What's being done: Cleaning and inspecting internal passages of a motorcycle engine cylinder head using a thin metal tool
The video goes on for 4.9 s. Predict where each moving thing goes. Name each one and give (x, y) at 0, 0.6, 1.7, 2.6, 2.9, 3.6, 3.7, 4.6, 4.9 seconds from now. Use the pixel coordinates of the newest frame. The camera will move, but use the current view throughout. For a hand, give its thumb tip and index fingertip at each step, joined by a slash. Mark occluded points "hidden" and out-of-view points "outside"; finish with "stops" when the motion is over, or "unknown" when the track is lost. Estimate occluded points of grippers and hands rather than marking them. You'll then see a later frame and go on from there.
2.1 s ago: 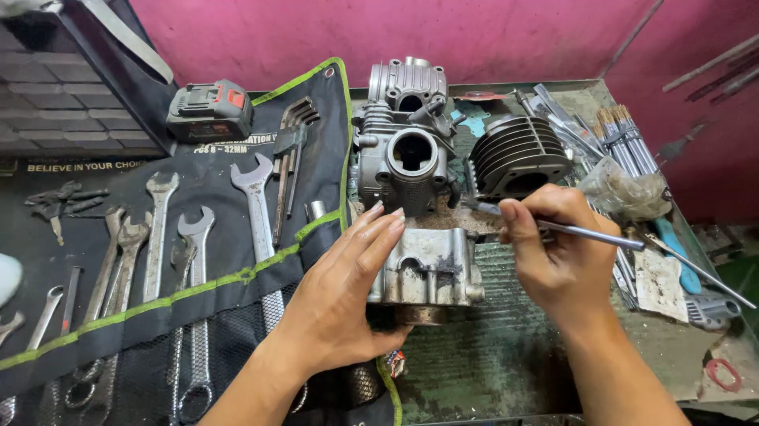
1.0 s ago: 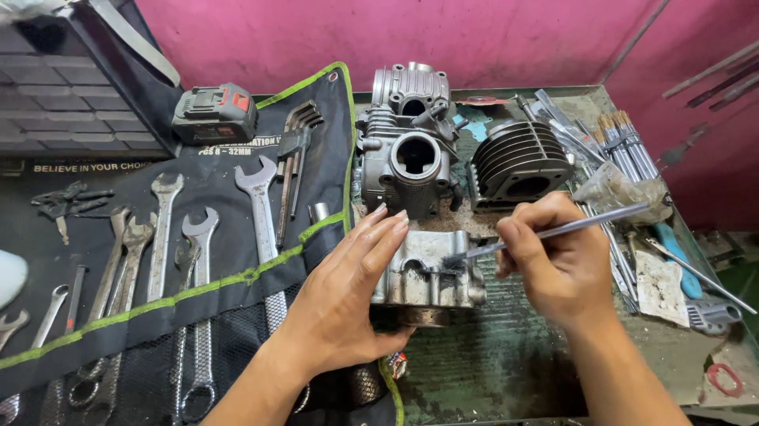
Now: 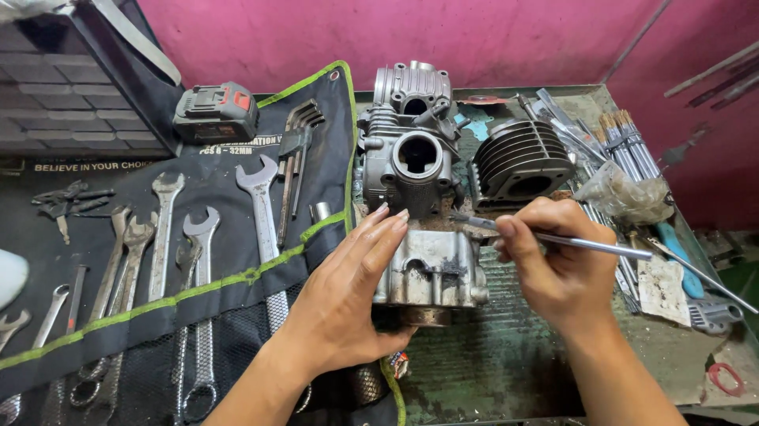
thin silver-handled brush: (550, 238) (577, 238) (560, 222) (553, 229) (550, 240) (562, 235) (545, 235) (540, 252) (536, 244)
right hand: (503, 224)/(512, 228) (532, 224)/(541, 230) (517, 205)/(525, 217) (510, 219)/(518, 224) (498, 229)/(506, 232) (518, 221)/(530, 227) (509, 226)/(518, 235) (495, 248)/(503, 249) (493, 241)/(502, 246)

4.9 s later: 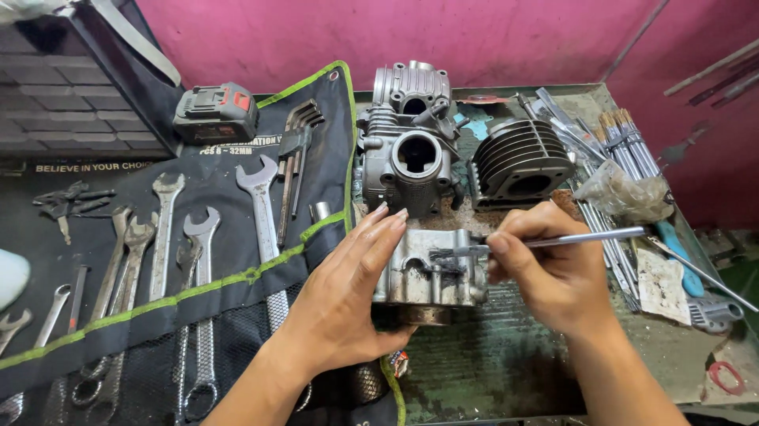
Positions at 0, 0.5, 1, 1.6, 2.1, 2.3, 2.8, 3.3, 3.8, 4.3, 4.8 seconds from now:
thin silver-handled brush: (537, 243) (570, 239) (556, 232) (546, 235) (567, 249) (557, 240) (567, 244) (559, 231) (582, 238) (561, 241) (572, 240)
right hand: (495, 240)/(503, 245) (524, 221)/(531, 226) (510, 223)/(519, 237) (502, 225)/(511, 240) (516, 233)/(523, 240) (507, 226)/(516, 238) (518, 227)/(527, 234) (515, 217)/(520, 226) (541, 218)/(548, 234) (517, 227)/(522, 241) (527, 217)/(535, 225)

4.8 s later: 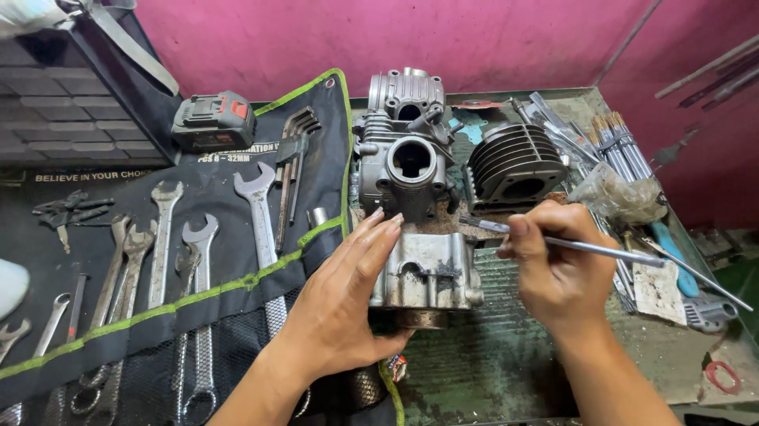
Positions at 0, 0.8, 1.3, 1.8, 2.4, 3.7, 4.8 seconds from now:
thin silver-handled brush: (562, 243) (562, 238) (566, 260) (543, 293) (584, 274) (577, 248) (589, 231)
right hand: (518, 221)/(526, 228) (522, 216)/(529, 228) (524, 233)/(528, 239) (496, 268)/(504, 277) (539, 244)/(533, 257) (533, 220)/(535, 236) (551, 209)/(553, 225)

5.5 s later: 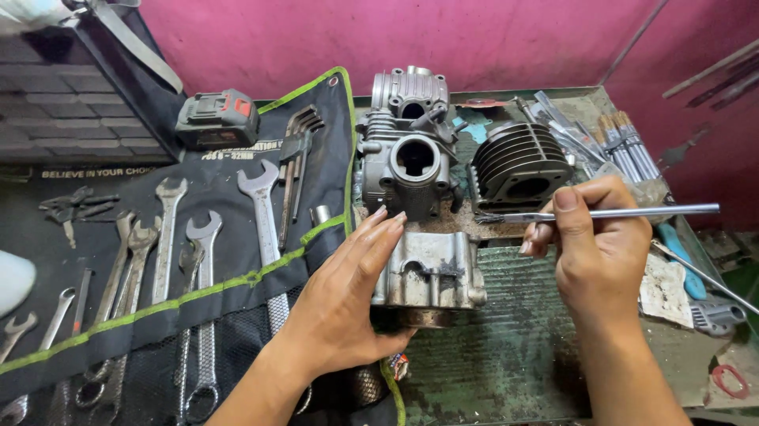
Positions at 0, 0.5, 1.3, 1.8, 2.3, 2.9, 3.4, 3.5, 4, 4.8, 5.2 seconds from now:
thin silver-handled brush: (596, 214) (564, 208) (589, 232) (563, 294) (558, 305) (594, 273) (559, 244) (565, 250) (541, 236) (545, 248) (559, 238)
right hand: (564, 188)/(566, 212) (535, 190)/(543, 212) (556, 214)/(560, 229) (514, 267)/(526, 264) (503, 284)/(513, 284) (546, 246)/(557, 249) (514, 233)/(525, 244) (514, 230)/(524, 239) (503, 224)/(511, 236) (502, 243)/(509, 251) (517, 220)/(521, 233)

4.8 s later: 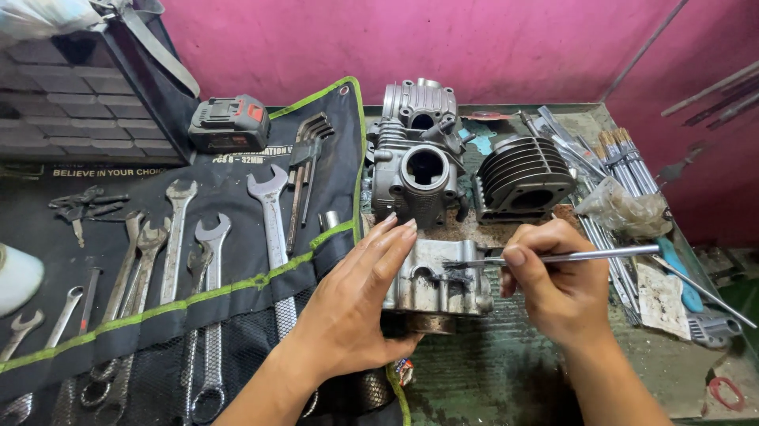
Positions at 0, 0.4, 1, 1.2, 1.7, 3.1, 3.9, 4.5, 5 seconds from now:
thin silver-handled brush: (551, 258) (565, 248) (554, 260) (553, 269) (539, 319) (562, 282) (595, 254) (597, 237) (584, 228)
right hand: (511, 252)/(516, 260) (524, 231)/(528, 243) (511, 251)/(517, 261) (506, 251)/(511, 254) (488, 299)/(499, 297) (519, 256)/(524, 264) (565, 229)/(566, 244) (569, 208)/(570, 229) (548, 208)/(554, 229)

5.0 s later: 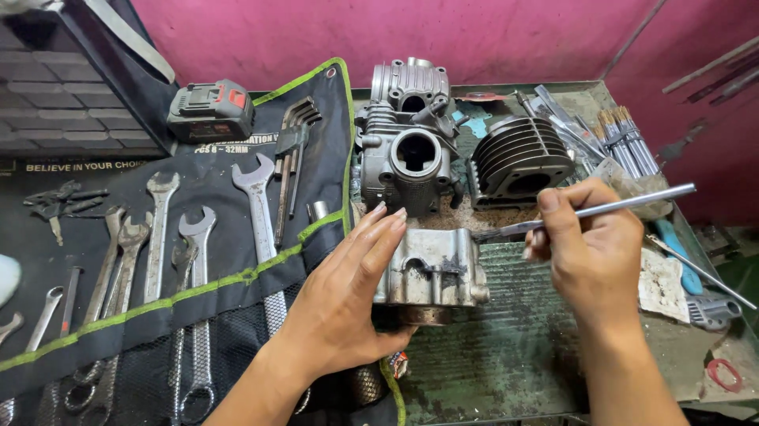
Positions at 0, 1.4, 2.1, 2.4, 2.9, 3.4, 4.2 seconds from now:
right hand: (546, 193)/(552, 215) (541, 215)/(552, 228) (540, 197)/(551, 216) (542, 190)/(554, 214) (557, 189)/(563, 209) (539, 216)/(544, 231) (540, 191)/(544, 212)

